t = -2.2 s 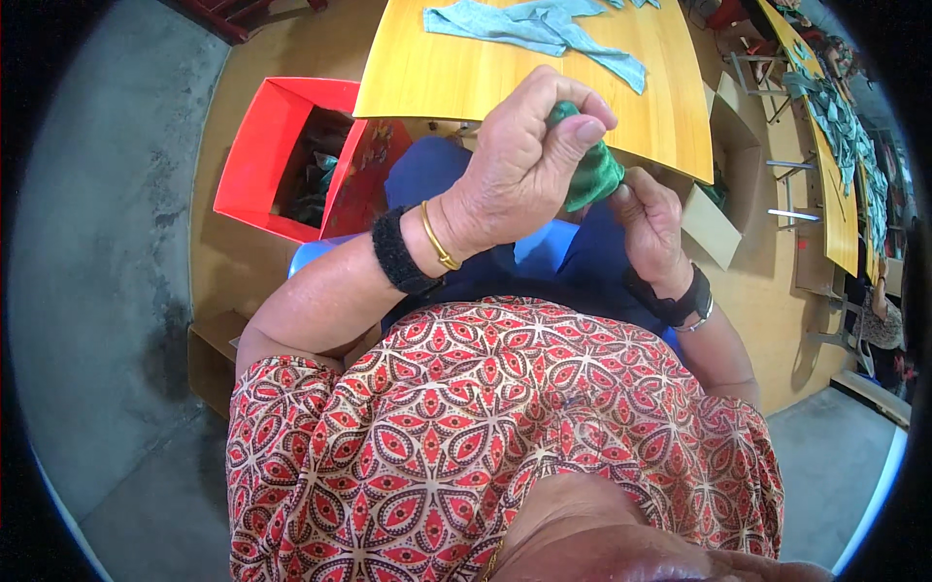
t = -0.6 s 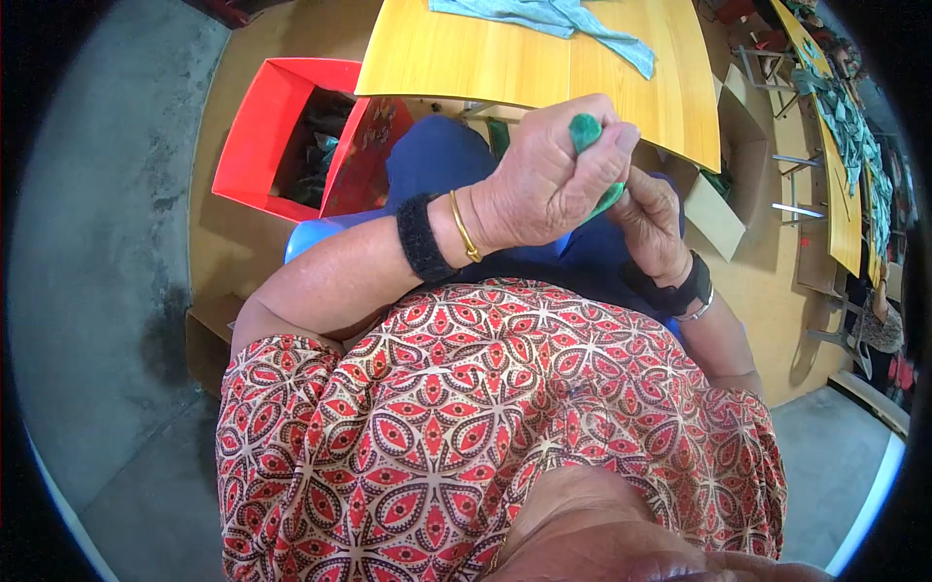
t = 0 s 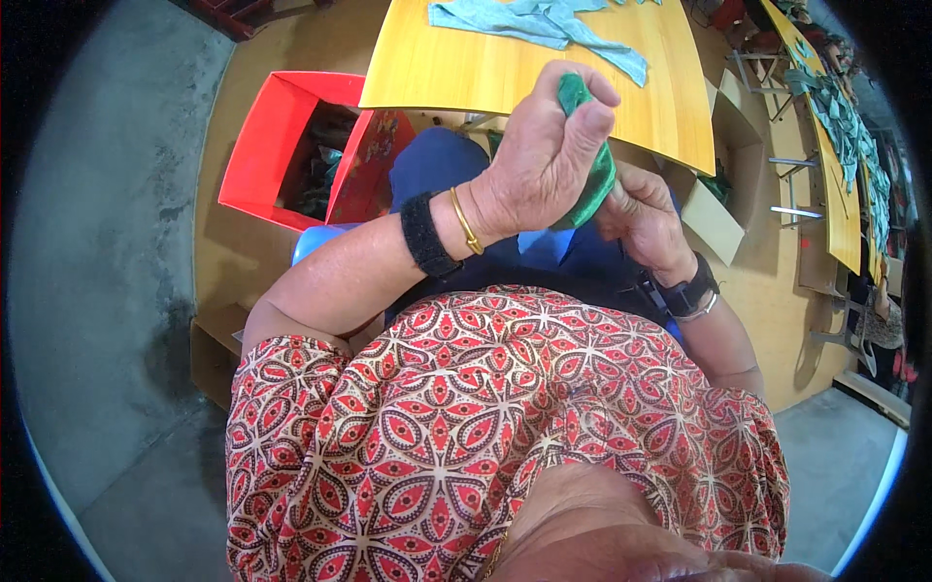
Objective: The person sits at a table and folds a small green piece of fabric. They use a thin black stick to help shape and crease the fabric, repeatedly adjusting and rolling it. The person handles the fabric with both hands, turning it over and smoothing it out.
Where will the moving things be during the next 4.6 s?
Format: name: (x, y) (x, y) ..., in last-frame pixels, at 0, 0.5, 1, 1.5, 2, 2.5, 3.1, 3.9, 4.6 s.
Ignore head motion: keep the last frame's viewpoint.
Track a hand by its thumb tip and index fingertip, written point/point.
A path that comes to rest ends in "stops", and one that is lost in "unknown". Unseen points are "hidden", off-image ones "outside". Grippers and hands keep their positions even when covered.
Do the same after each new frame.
dark green velvet fabric piece: (594, 163) (593, 175) (572, 143) (602, 170) (623, 140) (647, 162) (619, 151) (623, 157) (581, 146)
left hand: (596, 102)/(608, 114) (605, 131)/(601, 167) (601, 136)/(598, 164) (624, 128)/(613, 141) (628, 130)/(629, 110) (629, 166)/(632, 156) (616, 166)/(625, 127) (615, 159)/(622, 141) (582, 97)/(579, 88)
right hand: (615, 183)/(590, 201) (611, 191)/(591, 174) (595, 202)/(599, 220) (610, 184)/(592, 195) (632, 175)/(618, 149) (643, 178)/(620, 153) (624, 167)/(629, 154) (617, 176)/(622, 160) (610, 162)/(602, 154)

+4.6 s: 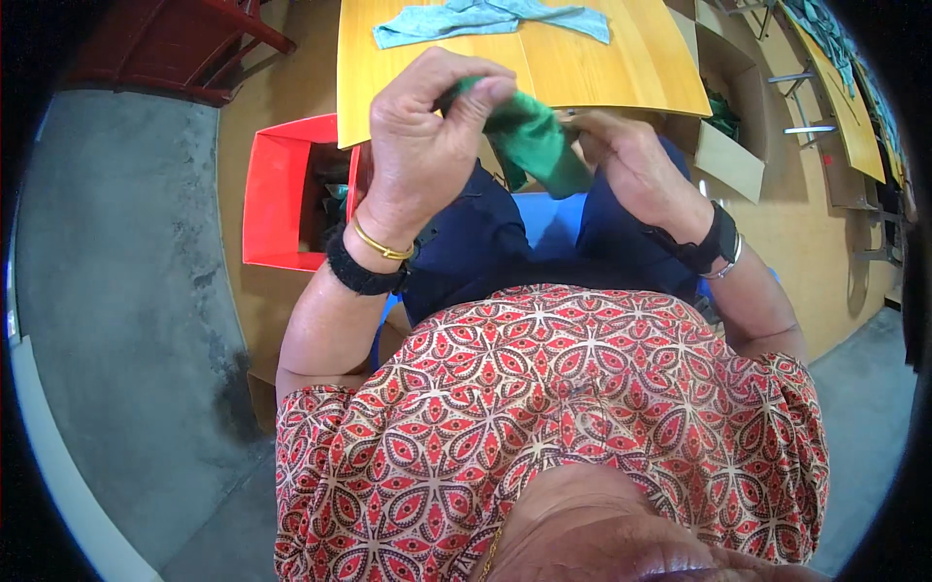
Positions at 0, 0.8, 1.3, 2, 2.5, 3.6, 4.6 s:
dark green velvet fabric piece: (527, 138) (559, 87) (562, 116) (559, 118) (567, 115) (573, 124) (564, 153)
left hand: (510, 87)/(505, 78) (546, 109)/(537, 75) (569, 125)/(592, 135) (541, 90)/(535, 96) (554, 125)/(550, 117) (576, 151)/(576, 134) (563, 125)/(557, 119)
right hand: (579, 138)/(571, 131) (607, 119)/(585, 131) (579, 170)/(557, 158) (585, 143)/(559, 127) (591, 151)/(567, 147) (604, 153)/(572, 151) (582, 162)/(566, 152)

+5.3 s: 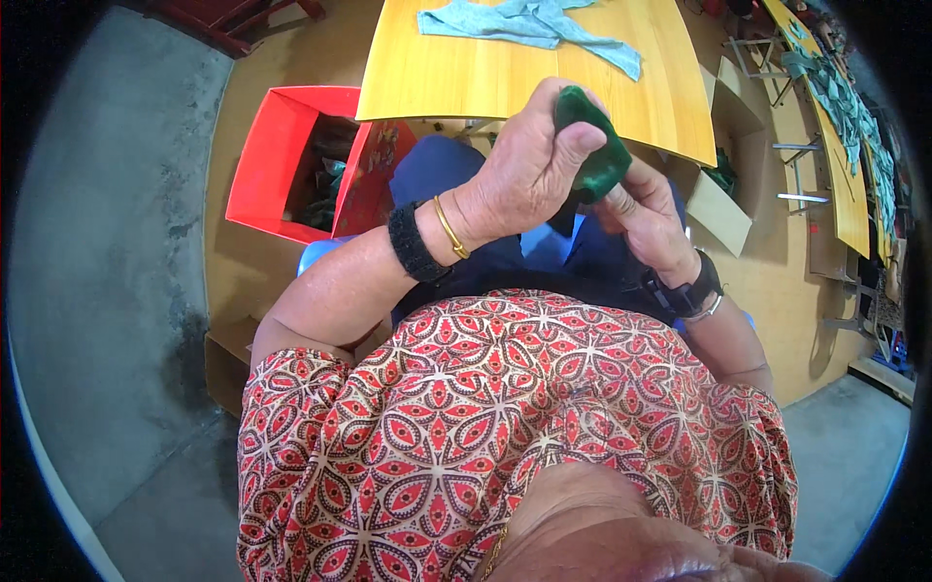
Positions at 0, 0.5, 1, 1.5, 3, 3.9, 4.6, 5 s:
dark green velvet fabric piece: (597, 157) (603, 184) (606, 180) (610, 158) (604, 187) (564, 107) (619, 134) (594, 135)
left hand: (598, 129)/(597, 121) (606, 159)/(608, 166) (613, 165)/(611, 166) (612, 130)/(623, 120) (597, 163)/(605, 166) (579, 114)/(573, 94) (597, 136)/(601, 119) (576, 107)/(576, 102)
right hand: (611, 184)/(584, 158) (604, 192)/(590, 173) (604, 202)/(589, 183) (613, 178)/(602, 164) (602, 202)/(582, 187) (644, 118)/(636, 112) (651, 141)/(646, 114) (648, 112)/(646, 95)

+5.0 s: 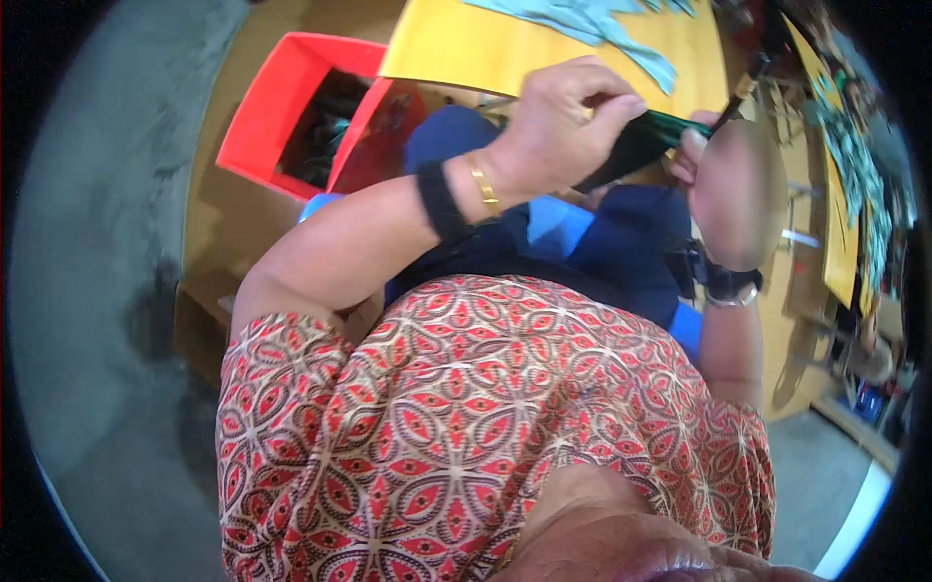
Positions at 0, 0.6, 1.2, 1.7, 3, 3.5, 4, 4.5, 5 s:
dark green velvet fabric piece: (641, 143) (339, 63) hidden hidden hidden hidden hidden hidden hidden
thin black stick: (727, 115) (713, 84) (703, 63) (682, 151) (671, 154) (678, 153) (654, 142) (650, 145) (644, 133)
light blue fabric piece with green inside: (635, 51) (635, 51) (695, 59) (653, 101) (656, 165) (667, 193) (656, 191) (659, 144) (660, 129)
left hand: (628, 111)/(629, 106) (696, 231)/(697, 226) (617, 158)/(617, 173) (611, 74)/(621, 72) (618, 136)/(609, 128) (636, 167)/(631, 174) (642, 165)/(632, 168) (612, 140)/(611, 123) (626, 144)/(622, 131)
right hand: (692, 133)/(694, 116) outside (689, 68)/(683, 72) (668, 151)/(652, 138) (640, 165)/(645, 177) (658, 162)/(655, 174) (631, 161)/(629, 163) (632, 171)/(637, 170) (650, 159)/(646, 148)

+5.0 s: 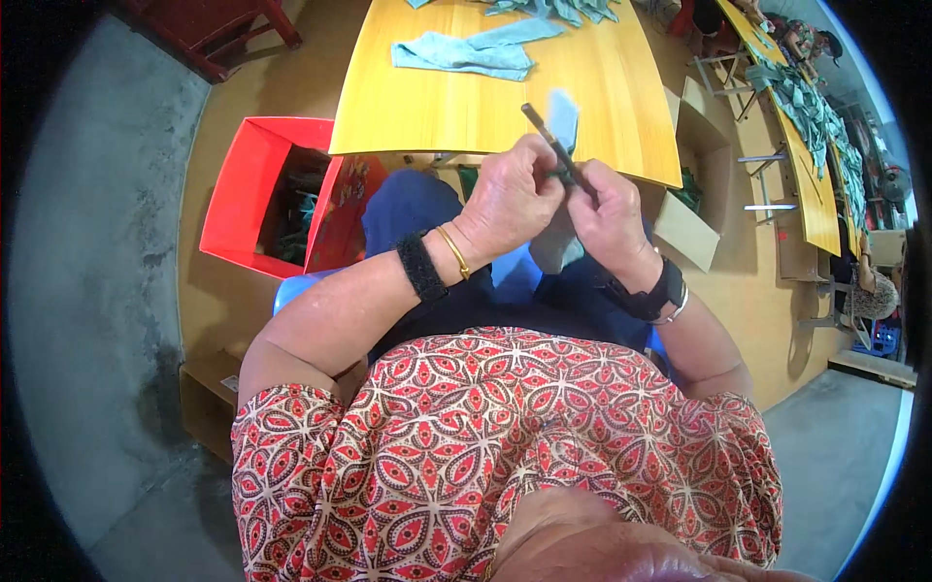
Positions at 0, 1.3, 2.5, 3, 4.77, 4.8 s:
thin black stick: (571, 164) (568, 167) (565, 175) (577, 163) (620, 169) (625, 168)
light blue fabric piece with green inside: (561, 172) (562, 221) (537, 216) (558, 188) (537, 200) (537, 199)
left hand: (555, 180)/(549, 169) (564, 205)/(570, 209) (529, 190)/(534, 194) (558, 193)/(567, 169) (534, 161)/(561, 174) (527, 154)/(554, 170)
right hand: (581, 188)/(575, 178) (580, 180)/(574, 173) (552, 205)/(546, 195) (566, 185)/(556, 174) (588, 168)/(577, 162) (599, 167)/(586, 157)

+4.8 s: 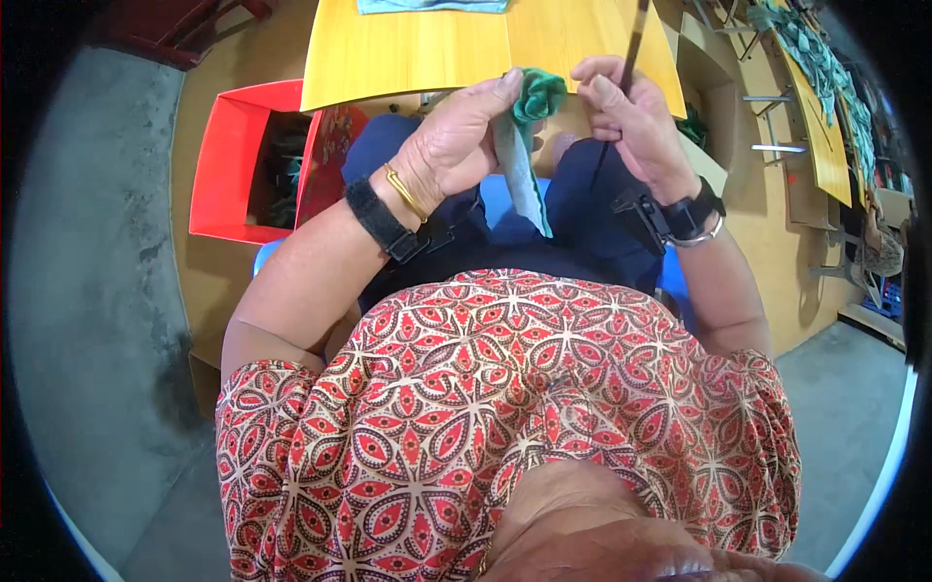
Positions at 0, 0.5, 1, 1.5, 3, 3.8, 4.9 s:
thin black stick: (625, 84) (605, 90) (607, 76) (627, 75) (578, 102) (568, 101) (573, 88)
light blue fabric piece with green inside: (526, 124) (528, 129) (544, 121) (528, 115) (547, 116) (546, 119) (556, 116)
left hand: (509, 75)/(543, 91) (517, 77)/(559, 102) (565, 126)/(561, 141) (543, 99)/(564, 119) (556, 139)/(551, 119) (535, 118)/(525, 107) (553, 140)/(541, 136)
right hand: (595, 83)/(578, 75) (587, 96)/(579, 112) (583, 79)/(578, 92) (591, 86)/(584, 72) (555, 121)/(552, 117) (541, 127)/(553, 126) (577, 113)/(572, 93)

